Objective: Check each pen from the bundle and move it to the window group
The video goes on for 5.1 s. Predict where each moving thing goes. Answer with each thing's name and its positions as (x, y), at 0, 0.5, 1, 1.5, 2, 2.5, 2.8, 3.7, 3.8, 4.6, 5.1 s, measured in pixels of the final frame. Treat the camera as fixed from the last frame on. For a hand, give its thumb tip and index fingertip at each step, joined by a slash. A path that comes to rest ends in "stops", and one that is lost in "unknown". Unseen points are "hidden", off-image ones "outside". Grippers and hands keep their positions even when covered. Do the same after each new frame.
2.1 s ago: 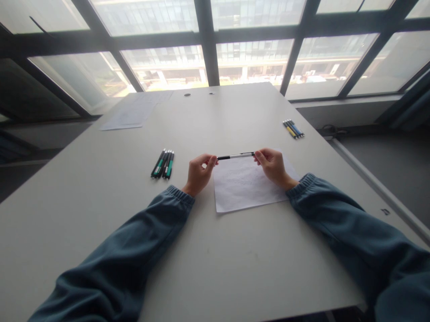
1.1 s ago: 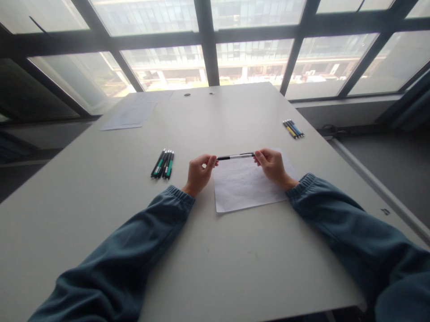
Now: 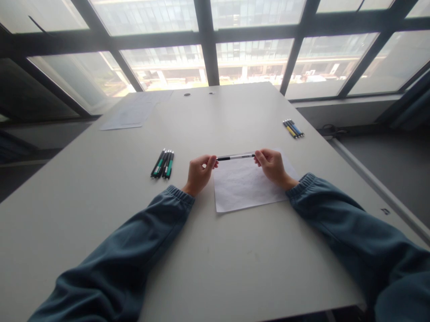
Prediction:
clear pen with black grip: (235, 157) (235, 157) (235, 157) (235, 158) (237, 162) (235, 162) (236, 162) (238, 156) (238, 156) (242, 164) (242, 165)
left hand: (217, 156)/(217, 167) (217, 156)/(217, 167) (217, 156)/(217, 167) (216, 157)/(217, 166) (221, 165)/(213, 174) (218, 162)/(209, 175) (217, 160)/(209, 176) (221, 160)/(219, 157) (221, 159)/(219, 157) (226, 164)/(224, 164) (228, 165)/(223, 172)
right hand: (256, 151)/(255, 162) (255, 151)/(256, 163) (256, 150)/(256, 162) (249, 153)/(251, 165) (251, 151)/(257, 170) (248, 156)/(251, 171) (247, 158)/(249, 168) (252, 153)/(251, 159) (250, 155)/(250, 156) (246, 165)/(244, 164) (243, 167)/(242, 168)

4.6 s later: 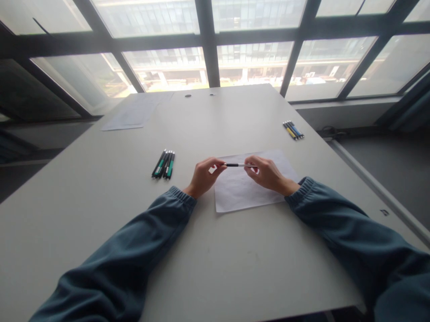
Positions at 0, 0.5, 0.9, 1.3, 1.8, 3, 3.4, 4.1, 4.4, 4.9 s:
clear pen with black grip: (243, 165) (243, 167) (243, 166) (243, 165) (244, 166) (245, 164) (244, 165) (252, 156) (257, 154) (252, 160)
left hand: (227, 166)/(225, 166) (228, 167)/(224, 174) (226, 165)/(226, 168) (228, 168)/(227, 162) (228, 167)/(227, 166) (227, 166)/(231, 161) (230, 170)/(230, 165) (224, 163)/(224, 163) (220, 159)/(220, 162) (227, 166)/(226, 167)
right hand: (246, 167)/(244, 166) (244, 169)/(243, 170) (245, 169)/(243, 170) (245, 167)/(244, 169) (245, 167)/(244, 169) (247, 165)/(246, 167) (247, 165)/(246, 168) (255, 158)/(251, 158) (260, 155)/(257, 156) (254, 159)/(252, 162)

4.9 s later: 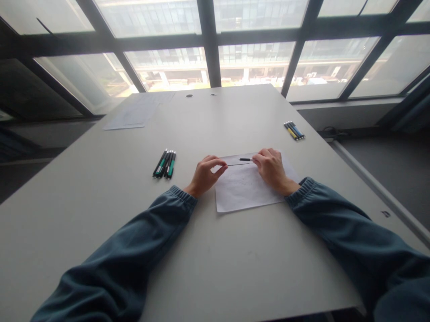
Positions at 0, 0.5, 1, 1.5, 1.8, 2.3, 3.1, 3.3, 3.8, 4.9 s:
thin ink refill: (237, 165) (239, 172) stops
left hand: (227, 167)/(227, 167) (228, 172)/(229, 173) (229, 172)/(230, 174) (226, 171)/(227, 171) (225, 169)/(229, 168) (221, 167)/(225, 166) (217, 168)/(222, 157) (215, 167)/(222, 159) (215, 168)/(222, 161) (224, 170)/(226, 170)
right hand: (254, 160)/(253, 163) (251, 164)/(248, 164) (244, 172)/(244, 174) (249, 167)/(249, 173) (249, 164)/(248, 169) (249, 162)/(248, 168) (260, 159)/(254, 156) (259, 160)/(253, 157) (258, 160)/(253, 159) (247, 170)/(244, 171)

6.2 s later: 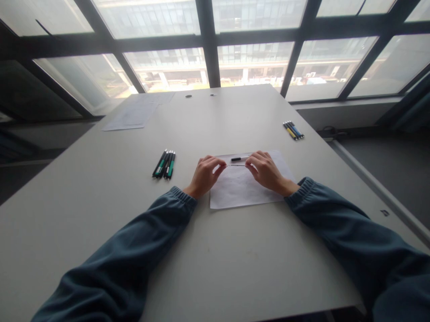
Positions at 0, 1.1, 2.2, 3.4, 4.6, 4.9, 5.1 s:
right hand: (247, 164)/(247, 169) (242, 174)/(241, 175) (245, 166)/(245, 171) (244, 168)/(244, 172) (254, 158)/(245, 153) (253, 161)/(246, 156) (250, 165)/(245, 163)

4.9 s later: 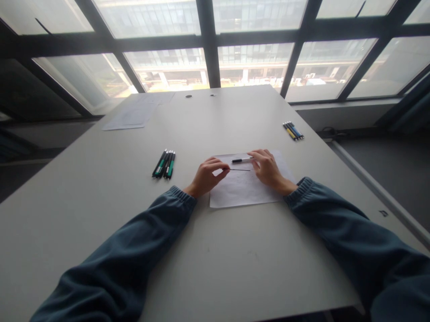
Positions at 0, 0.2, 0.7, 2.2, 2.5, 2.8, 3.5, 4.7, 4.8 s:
clear pen with black grip: (246, 160) (246, 162) (252, 158) (253, 156) (247, 160) (244, 162) stops
thin ink refill: (239, 170) (238, 167) (229, 154) (229, 156) (230, 162) hidden hidden hidden hidden
small pen tip cone: (228, 168) (227, 167) (219, 157) (218, 157) (222, 162) (225, 164) stops
left hand: (230, 169)/(230, 171) (229, 168)/(229, 169) (219, 158)/(220, 159) (219, 159)/(220, 159) (223, 163)/(225, 163) (226, 164)/(226, 165) (229, 167)/(225, 165) (229, 168)/(229, 166) (229, 167)/(229, 166)
right hand: (252, 161)/(246, 156) (250, 165)/(245, 163) (254, 159)/(249, 158) (258, 158)/(251, 156) (251, 161)/(246, 161) (249, 163)/(242, 163) stops

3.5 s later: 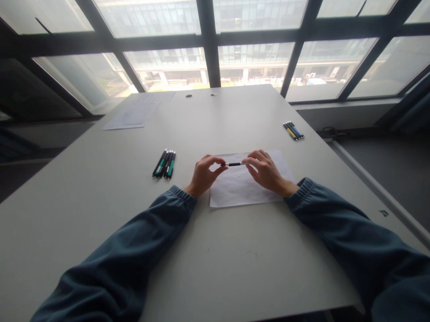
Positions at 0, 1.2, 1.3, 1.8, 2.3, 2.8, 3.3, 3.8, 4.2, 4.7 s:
left hand: (229, 167)/(225, 164) (229, 167)/(229, 166) (229, 167)/(229, 166) (228, 167)/(228, 165) (229, 166)/(226, 160) (226, 162)/(221, 173) (228, 165)/(226, 165) (227, 164)/(227, 156) (225, 162)/(222, 175) (228, 166)/(227, 165)

